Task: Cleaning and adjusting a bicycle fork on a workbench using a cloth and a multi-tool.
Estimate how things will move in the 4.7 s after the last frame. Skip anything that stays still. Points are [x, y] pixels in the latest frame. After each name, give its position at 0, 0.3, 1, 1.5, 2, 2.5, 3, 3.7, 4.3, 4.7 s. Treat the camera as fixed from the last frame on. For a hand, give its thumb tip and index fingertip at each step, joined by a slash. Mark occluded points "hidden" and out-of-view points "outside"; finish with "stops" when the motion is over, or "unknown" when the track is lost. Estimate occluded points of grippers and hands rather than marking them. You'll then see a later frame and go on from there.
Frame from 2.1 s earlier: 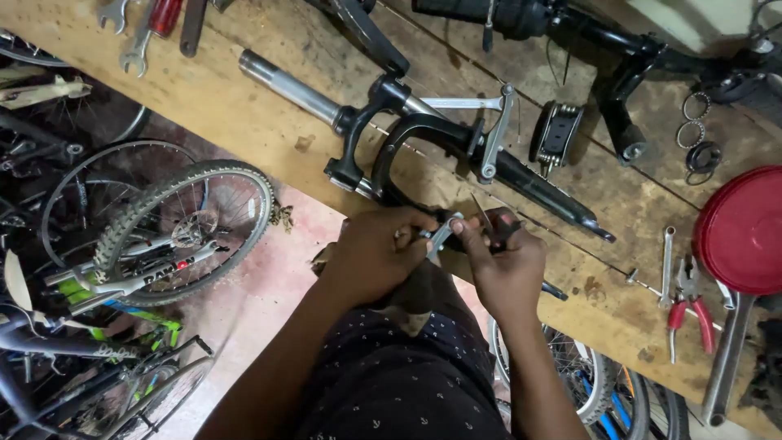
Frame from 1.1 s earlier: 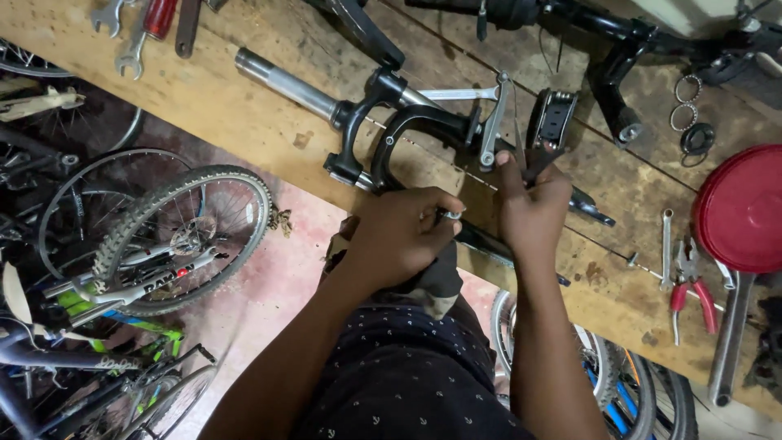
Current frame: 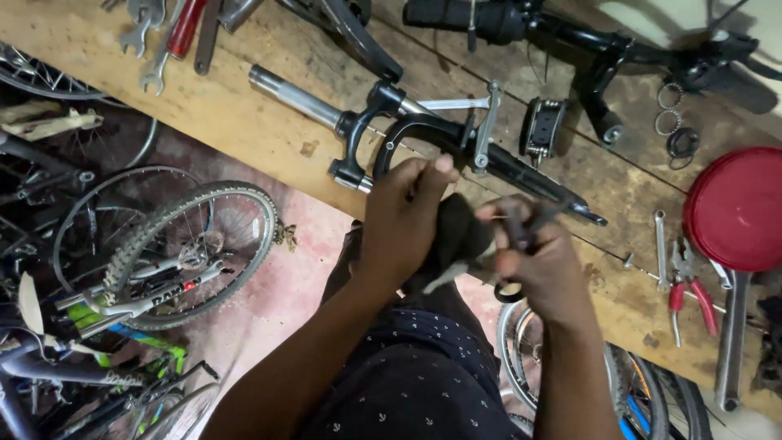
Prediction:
dark cleaning cloth: [455, 244] [492, 255] [541, 287] [621, 294] [613, 304] [621, 303] outside outside [675, 298] [624, 269]
scissors: [525, 230] [565, 217] hidden hidden hidden hidden hidden hidden hidden [667, 230]
left hand: [449, 156]/[457, 178] [503, 180]/[506, 222] [557, 225]/[560, 245] [646, 223]/[645, 240] [636, 225]/[638, 250] outside outside outside [695, 227]/[701, 228] [654, 231]/[649, 243]
right hand: [479, 259]/[489, 223] [521, 206]/[513, 206] [611, 220]/[652, 209] outside outside outside outside outside [701, 285]/[722, 244] [645, 248]/[616, 269]

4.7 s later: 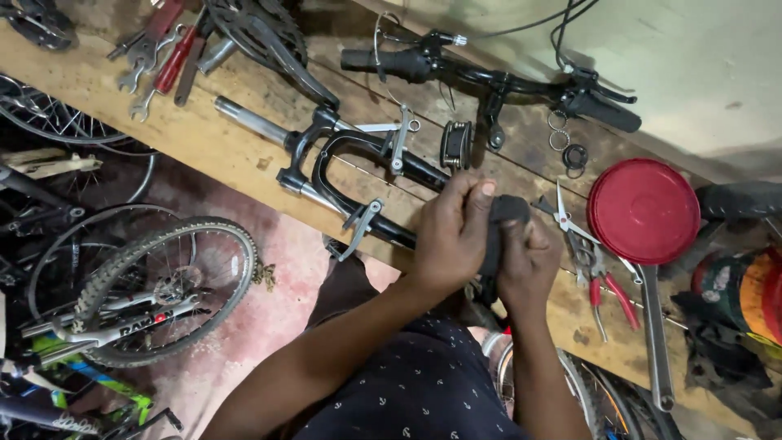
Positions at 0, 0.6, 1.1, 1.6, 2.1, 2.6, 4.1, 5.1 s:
dark cleaning cloth: [499, 232] [496, 263] [471, 244] [464, 229] [471, 237] stops
left hand: [482, 178]/[491, 194] [436, 212]/[453, 215] [384, 199]/[403, 174] [338, 179]/[363, 168] [361, 210]/[382, 188] [351, 217]/[354, 183] [357, 218]/[365, 194] [361, 208]/[362, 195]
right hand: [514, 215]/[500, 238] [563, 233]/[542, 266] [502, 232]/[488, 242] [477, 202]/[512, 218] [352, 220]/[356, 203] [374, 213]/[379, 204] [357, 207]/[374, 206] [362, 210]/[366, 200]

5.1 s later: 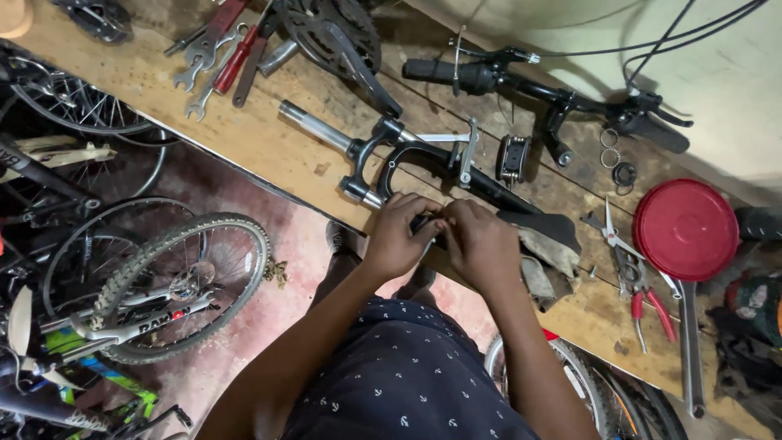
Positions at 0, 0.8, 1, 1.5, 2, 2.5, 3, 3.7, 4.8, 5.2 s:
dark cleaning cloth: [546, 253] [546, 253] [546, 253] [546, 253] [546, 253] [546, 253] [546, 253] [567, 260] [514, 216] [533, 283]
silver brake arm: hidden hidden hidden hidden [418, 257] [417, 259] [416, 254] [426, 238] stops
left hand: [442, 224]/[443, 212] [436, 253]/[443, 212] [434, 247]/[444, 209] [432, 243]/[446, 208] [431, 237]/[447, 209] [428, 233]/[448, 208] [431, 243]/[449, 207] [443, 246]/[445, 205] [520, 212]/[534, 219] [508, 215]/[542, 243]
right hand: [441, 226]/[447, 217] [436, 215]/[454, 223] [431, 224]/[458, 221] [436, 219]/[454, 216] [437, 216]/[453, 226] [431, 220]/[453, 223] [435, 219]/[453, 224] [481, 229]/[506, 221] [472, 329]/[509, 211] [580, 281]/[566, 259]

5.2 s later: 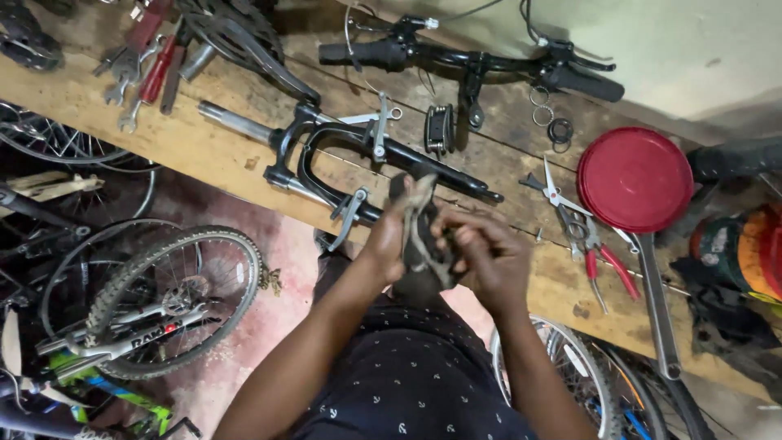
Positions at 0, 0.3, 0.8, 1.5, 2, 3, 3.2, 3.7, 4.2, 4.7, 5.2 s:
dark cleaning cloth: [419, 238] [448, 213] [491, 218] [539, 240] [515, 234] [439, 208] stops
small silver bolt: [539, 235] [534, 237] [533, 232] hidden hidden [403, 154] [401, 154] [381, 150] hidden hidden hidden
left hand: [401, 176]/[442, 201] [434, 174]/[450, 183] [493, 206]/[470, 194] [508, 252]/[523, 228] [469, 253]/[482, 246] [349, 157]/[355, 118] [348, 153]/[356, 105] [350, 155]/[351, 130] [351, 159]/[352, 128] [346, 152]/[351, 135] [350, 149]/[351, 136]
right hand: [461, 229]/[453, 210] [526, 240]/[532, 232] [531, 242]/[541, 238] [599, 256]/[584, 256] [525, 226]/[535, 233] [378, 143]/[373, 127] [376, 144]/[374, 130] [365, 148]/[361, 139] [364, 150]/[359, 141] [353, 141]/[366, 146] [358, 149]/[358, 141]

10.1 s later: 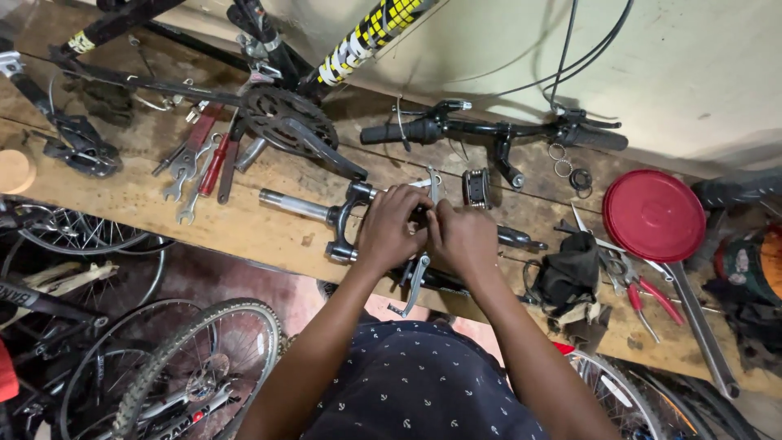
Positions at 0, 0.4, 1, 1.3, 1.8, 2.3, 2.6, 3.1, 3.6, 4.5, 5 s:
dark cleaning cloth: [569, 284] [569, 284] [569, 267] [569, 261] [466, 195] [457, 185] [490, 202] [547, 241] [682, 327] [642, 291] [665, 306]
left hand: [427, 229]/[431, 208] [428, 229]/[431, 207] [430, 217]/[428, 199] [430, 207]/[435, 186] [457, 211]/[443, 175] [475, 179]/[491, 195] [452, 153]/[475, 183] [543, 301]/[539, 254] [482, 264]/[507, 263] [492, 255]/[497, 254] [409, 219]/[408, 200]
right hand: [427, 218]/[444, 222] [428, 223]/[441, 218] [558, 288]/[597, 279] [599, 272]/[606, 255] [415, 252]/[445, 172] [453, 263]/[488, 166] [554, 285]/[495, 192] [557, 252]/[528, 242] [728, 325]/[709, 307] [649, 281]/[675, 263] [546, 233]/[548, 228]

